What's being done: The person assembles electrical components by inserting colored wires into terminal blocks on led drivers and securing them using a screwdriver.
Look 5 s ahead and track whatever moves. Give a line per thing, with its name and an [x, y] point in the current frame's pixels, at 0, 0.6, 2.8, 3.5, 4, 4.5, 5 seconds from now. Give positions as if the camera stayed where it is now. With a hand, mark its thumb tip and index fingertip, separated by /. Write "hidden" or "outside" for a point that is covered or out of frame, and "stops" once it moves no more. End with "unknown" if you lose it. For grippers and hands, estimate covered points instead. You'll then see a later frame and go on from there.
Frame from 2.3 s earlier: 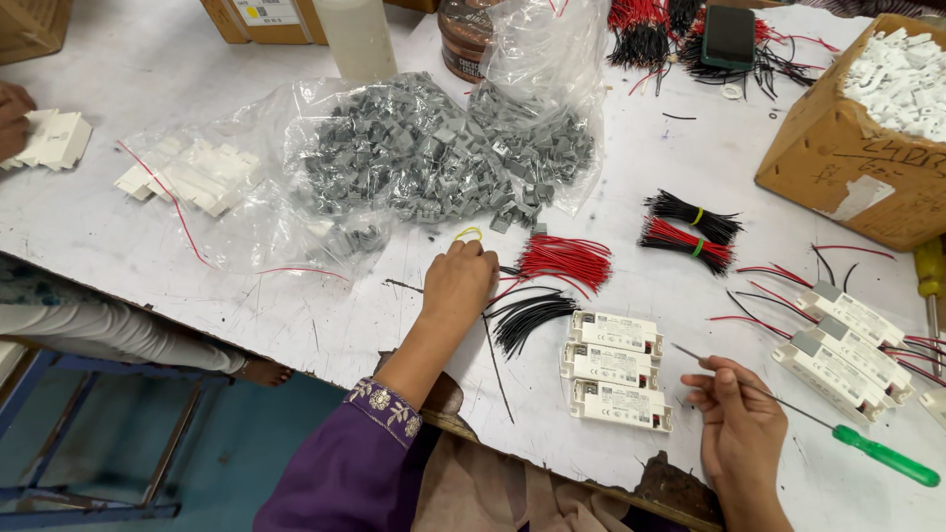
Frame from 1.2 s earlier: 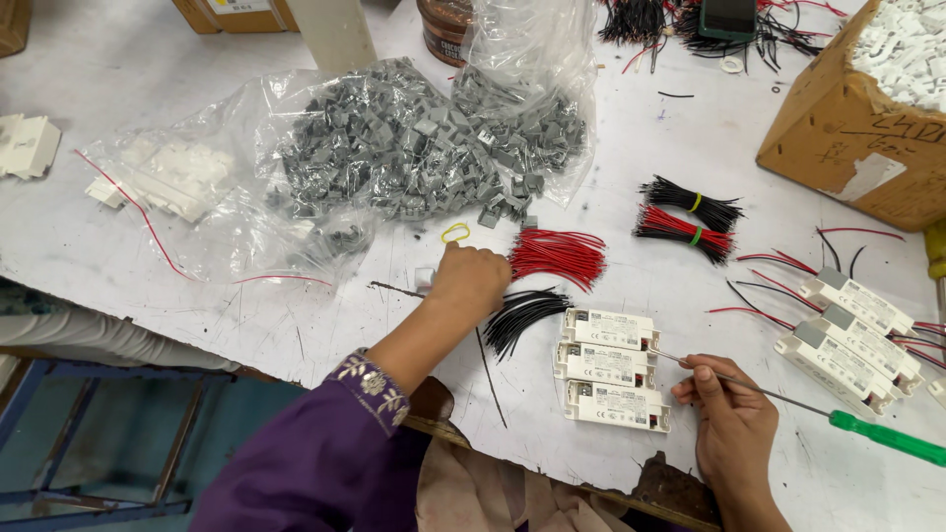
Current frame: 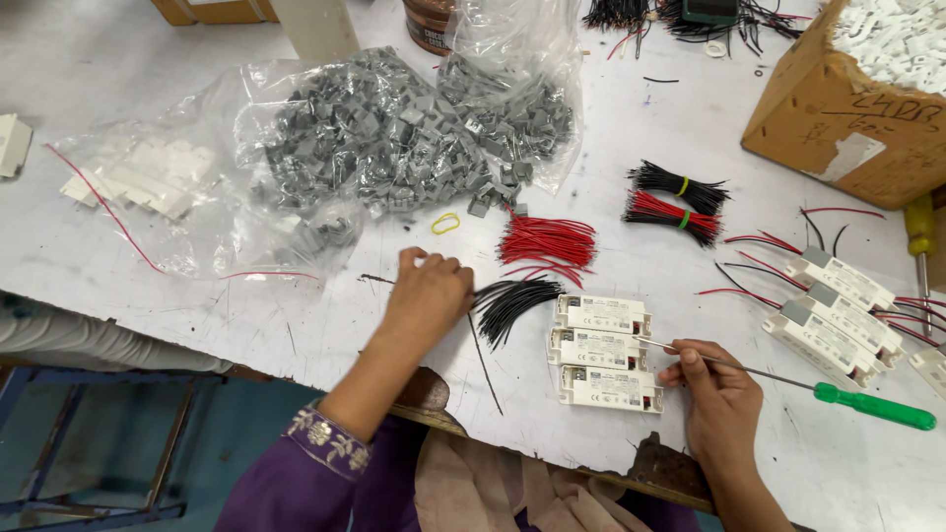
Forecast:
green-handled screwdriver: [801, 386] [799, 388] [759, 379] [790, 387] [789, 384] [828, 406] [775, 429]
short black wire: hidden hidden hidden [517, 325] [535, 332] [541, 354] [543, 379]
left hand: [464, 294]/[459, 289] [521, 280]/[538, 279] unknown
right hand: [685, 354]/[673, 347] [679, 355]/[667, 349] [649, 353]/[638, 350] [670, 357]/[654, 353] [670, 357]/[656, 354] [686, 387]/[664, 384] [634, 391]/[626, 388]

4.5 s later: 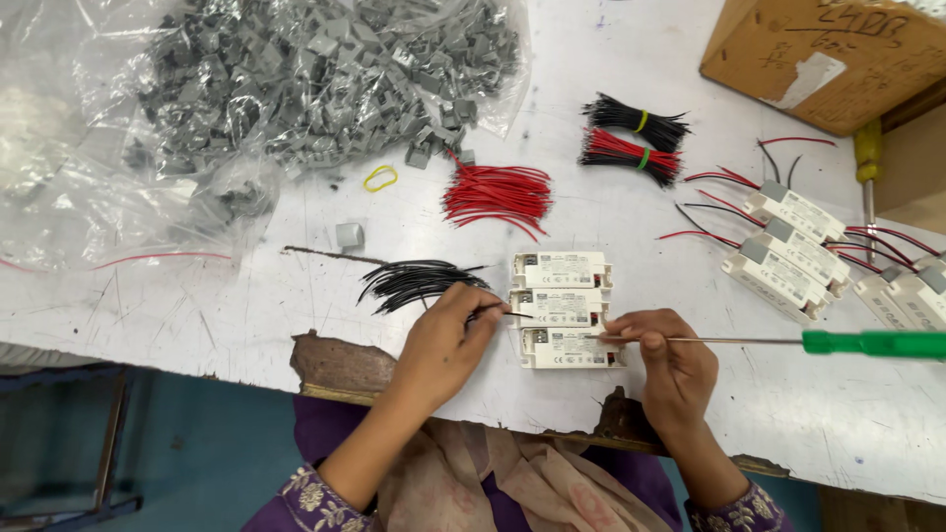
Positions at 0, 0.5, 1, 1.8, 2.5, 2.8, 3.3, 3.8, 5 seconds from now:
green-handled screwdriver: [791, 341] [739, 369] [700, 372] [674, 412] [693, 297] [679, 302] [662, 324] [671, 308] [679, 253]
short black wire: [500, 313] [503, 340] [507, 338] [510, 334] [491, 348] stops
short black wire: hidden hidden hidden hidden [488, 300] [492, 297] [509, 283] [509, 297] [486, 307]
left hand: [492, 315]/[498, 309] [520, 341]/[511, 333] [519, 342]/[511, 331] [522, 343]/[509, 334] [497, 306]/[500, 298] [506, 303]/[503, 297] [511, 293]/[510, 277] [516, 304]/[510, 277] [502, 263]/[494, 260]
right hand: [651, 334]/[628, 331] [598, 343]/[590, 339] [575, 341]/[576, 341] [561, 346]/[566, 343] [574, 294]/[563, 296] [560, 291]/[556, 293] [548, 295]/[551, 295] [560, 293]/[557, 296] [566, 254]/[558, 256]

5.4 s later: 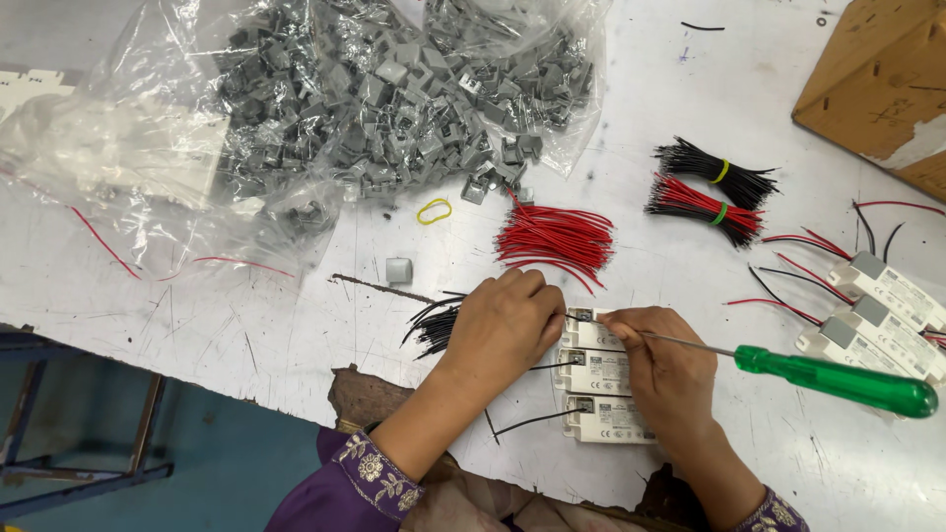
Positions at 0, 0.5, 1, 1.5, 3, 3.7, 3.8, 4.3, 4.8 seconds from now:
green-handled screwdriver: [739, 355] [722, 347] [754, 247] [789, 274] [771, 257] [765, 264] [762, 261] [762, 288] [750, 283]
short black wire: [566, 315] [571, 323] [548, 330] stops
left hand: [561, 318]/[550, 314] [570, 326]/[559, 320] [559, 246]/[564, 238] [548, 244]/[547, 231] [533, 258]/[530, 243] [525, 238]/[519, 226] [522, 239]/[518, 228] [542, 310]/[527, 308] [529, 319]/[513, 317]
right hand: [617, 321]/[613, 319] [615, 322]/[608, 322] [728, 333]/[713, 363] [787, 372]/[755, 396] [645, 295]/[626, 307] [644, 301]/[624, 316] [644, 301]/[623, 314] [636, 306]/[617, 310] [632, 310]/[617, 317]

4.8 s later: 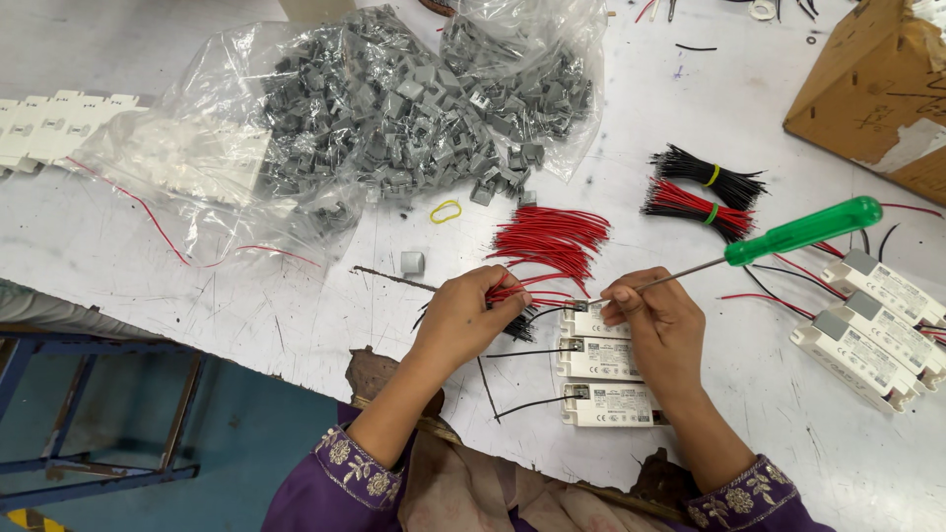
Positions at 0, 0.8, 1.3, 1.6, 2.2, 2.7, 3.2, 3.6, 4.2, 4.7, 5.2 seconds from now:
green-handled screwdriver: [724, 259] [687, 295] [753, 260] [751, 267] [738, 304] [702, 348] [714, 353] [704, 371] [796, 305] [775, 385] [750, 394]
short red wire: [535, 296] [544, 296] [535, 294] [539, 324] [532, 331] [535, 331] stops
short red wire: [534, 300] [542, 302] [531, 290] [537, 322] [532, 330] [535, 332] [537, 331] [539, 330] [463, 301] [547, 372] [547, 376]
short red wire: [529, 281] [539, 282] [522, 278] [533, 312] [528, 317] [532, 316] [534, 315] [535, 315] [462, 290] [544, 367] [546, 369]
left hand: [526, 297]/[513, 299] [534, 299]/[521, 296] [489, 284]/[487, 284] [510, 318]/[513, 318] [504, 323]/[501, 326] [509, 321]/[508, 322] [511, 320]/[513, 321] [514, 318]/[515, 318] [446, 305]/[451, 308] [531, 374]/[525, 367] [527, 375]/[523, 370]
right hand: [619, 288]/[607, 297] [605, 302]/[598, 304] [628, 285]/[611, 295] [627, 307]/[614, 320] [619, 327]/[611, 334] [601, 336]/[596, 333] [603, 338]/[599, 334] [603, 341]/[595, 337] [642, 322]/[623, 326] [626, 372]/[618, 370] [613, 375]/[611, 374]

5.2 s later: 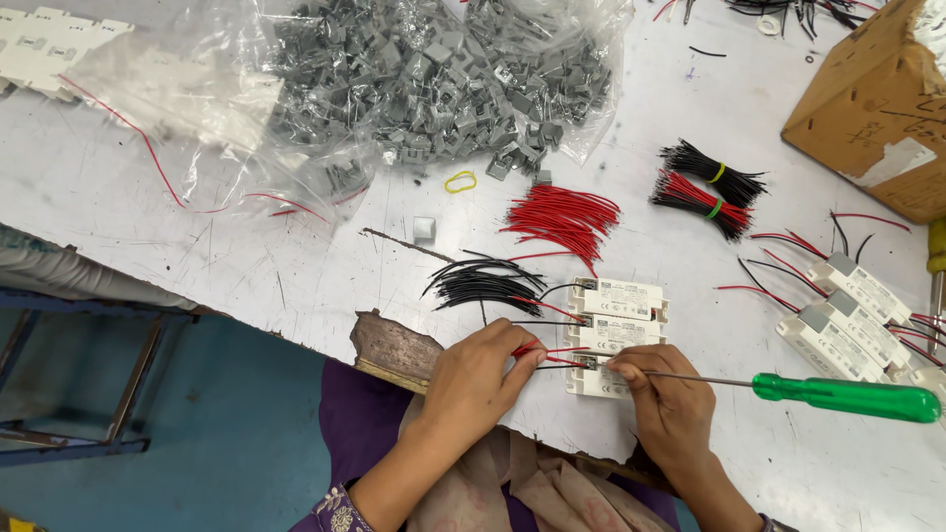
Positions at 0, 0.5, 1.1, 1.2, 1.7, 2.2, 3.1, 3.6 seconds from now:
green-handled screwdriver: [751, 384] [735, 432] [717, 455] [715, 458] [773, 429] [803, 266] [728, 271] [726, 278]
short red wire: [557, 350] [562, 348] [567, 347] [566, 349] [534, 341] [531, 283] [557, 277] [559, 270]
left hand: [539, 355]/[534, 350] [545, 352]/[534, 350] [547, 360]/[538, 354] [547, 362]/[539, 357] [517, 349]/[511, 343] [518, 294]/[512, 286] [552, 276]/[543, 272] [554, 269]/[541, 265]
right hand: [620, 361]/[617, 360] [612, 371]/[611, 367] [606, 374]/[608, 373] [604, 375]/[606, 373] [624, 369]/[616, 367] [650, 280]/[632, 287] [621, 276]/[618, 282] [622, 278]/[617, 282]

